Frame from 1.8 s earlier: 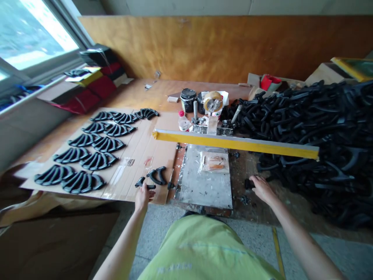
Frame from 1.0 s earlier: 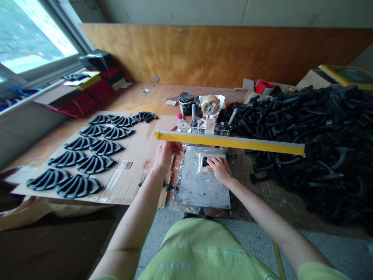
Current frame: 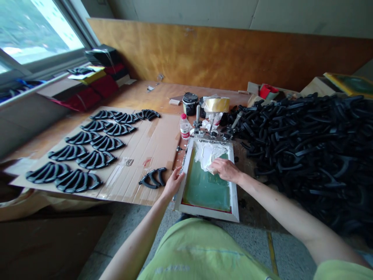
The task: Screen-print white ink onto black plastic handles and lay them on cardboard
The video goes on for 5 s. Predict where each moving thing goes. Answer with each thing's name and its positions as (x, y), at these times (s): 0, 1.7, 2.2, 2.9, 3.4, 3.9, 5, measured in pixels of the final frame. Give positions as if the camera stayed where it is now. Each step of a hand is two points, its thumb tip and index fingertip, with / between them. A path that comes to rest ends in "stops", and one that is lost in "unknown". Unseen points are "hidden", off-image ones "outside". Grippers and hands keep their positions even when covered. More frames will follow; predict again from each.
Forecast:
yellow-edged printing screen: (209, 178) (226, 146) (226, 146) (210, 179) (209, 177) (210, 178) (237, 163)
small wooden squeegee: (212, 166) (213, 129) (213, 129) (213, 129) (212, 165) (211, 166) (213, 128)
black plastic handle: hidden (256, 183) (211, 164) hidden hidden hidden (179, 183)
left hand: (184, 173)/(183, 168) (142, 188)/(150, 197) unknown
right hand: (218, 168)/(211, 169) (262, 185)/(257, 182) (214, 166)/(210, 165) (223, 143)/(223, 133) (214, 166)/(212, 168) (213, 168)/(208, 167) (188, 184)/(187, 181)

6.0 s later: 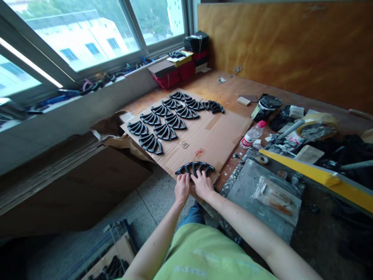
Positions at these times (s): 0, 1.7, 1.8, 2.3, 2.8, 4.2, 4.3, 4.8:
yellow-edged printing screen: (321, 173) (321, 173) (321, 173) (321, 173) (321, 173) (321, 173) (321, 173) (293, 173)
black plastic handle: (208, 169) (213, 118) stops
black plastic handle: (202, 167) (209, 116) stops
black plastic handle: (195, 167) (205, 115) stops
black plastic handle: (188, 168) (201, 113) stops
black plastic handle: (181, 171) (198, 113) stops
black plastic handle: hidden hidden hidden hidden (365, 241) (330, 228) (285, 203) (276, 197)
left hand: (187, 176)/(189, 175) (199, 122)/(201, 121) (200, 129)/(201, 129) (201, 147)/(202, 146) (222, 175)/(218, 173) (232, 172)/(230, 172) (237, 173)/(235, 172) (276, 155)/(276, 157)
right hand: (195, 183)/(192, 176) (202, 120)/(201, 119) (202, 129)/(201, 127) (321, 219)/(312, 213) (353, 238)/outside (338, 238)/(337, 232) (296, 212)/(295, 208) (270, 201)/(270, 189)

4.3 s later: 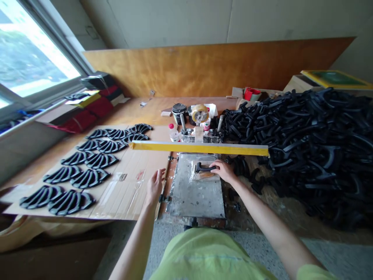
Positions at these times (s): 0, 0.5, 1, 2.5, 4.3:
yellow-edged printing screen: (199, 147) (200, 147) (198, 184) (195, 177) (197, 174)
left hand: (160, 171)/(165, 170) (156, 144)/(167, 144) (173, 180)/(172, 172) (160, 166)/(170, 166) (159, 162)/(170, 163)
right hand: (213, 170)/(211, 168) (199, 175)/(196, 166) (213, 150)/(213, 140) (216, 137)/(215, 131) (221, 161)/(216, 157)

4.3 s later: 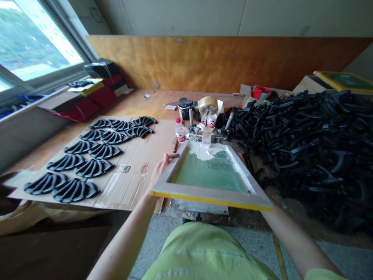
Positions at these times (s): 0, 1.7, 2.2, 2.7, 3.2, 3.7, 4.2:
yellow-edged printing screen: (209, 171) (215, 146) (211, 145) (211, 145) (216, 144) (205, 181) (205, 180)
small wooden squeegee: (207, 135) (207, 135) (207, 135) (207, 135) (207, 135) (207, 135) (204, 164)
black plastic handle: hidden (210, 166) (155, 183) (149, 191) (146, 187) stops
black plastic handle: hidden hidden hidden (253, 160) (206, 166) hidden hidden
left hand: (169, 156)/(178, 158) (167, 140)/(176, 139) (159, 182)/(161, 194) (153, 180)/(151, 186) (170, 138)/(176, 137) (175, 175)/(178, 170) (180, 180)/(178, 173)
right hand: (228, 159)/(223, 154) (219, 164)/(218, 159) (239, 168)/(232, 167) (246, 159)/(247, 158) (208, 170)/(203, 167) (231, 149)/(229, 144) (210, 163)/(205, 164)

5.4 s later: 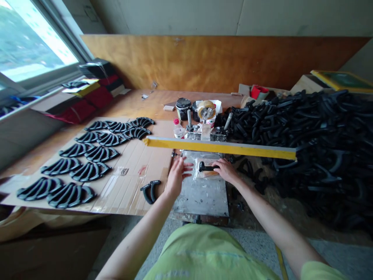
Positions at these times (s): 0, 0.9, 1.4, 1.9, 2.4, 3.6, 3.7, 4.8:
yellow-edged printing screen: (216, 147) (216, 147) (216, 147) (208, 176) (204, 182) (216, 144) stops
small wooden squeegee: (206, 132) (206, 132) (206, 132) (206, 132) (203, 159) (205, 132) stops
black plastic handle: (208, 167) (165, 185) (138, 196) stops
black plastic handle: hidden hidden (208, 167) hidden hidden (209, 168) (208, 166) (159, 188)

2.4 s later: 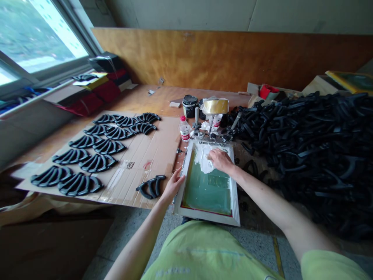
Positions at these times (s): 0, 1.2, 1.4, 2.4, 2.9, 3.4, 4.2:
yellow-edged printing screen: (209, 180) (225, 143) (223, 145) (223, 145) (223, 145) (219, 155) (209, 180)
small wooden squeegee: (210, 157) (214, 131) (214, 131) (214, 131) (214, 131) (214, 131) (212, 166)
black plastic handle: hidden (214, 166) (213, 165) (164, 183) (137, 193) stops
black plastic handle: hidden hidden hidden (252, 163) (220, 167) (215, 168) hidden
left hand: (185, 176)/(182, 169) (174, 138)/(183, 138) (188, 155)/(193, 156) unknown
right hand: (213, 159)/(211, 160) (227, 160)/(226, 157) (215, 169)/(214, 168) (252, 162)/(252, 160) (223, 170)/(220, 166) (228, 164)/(224, 162) (216, 167)/(212, 169)

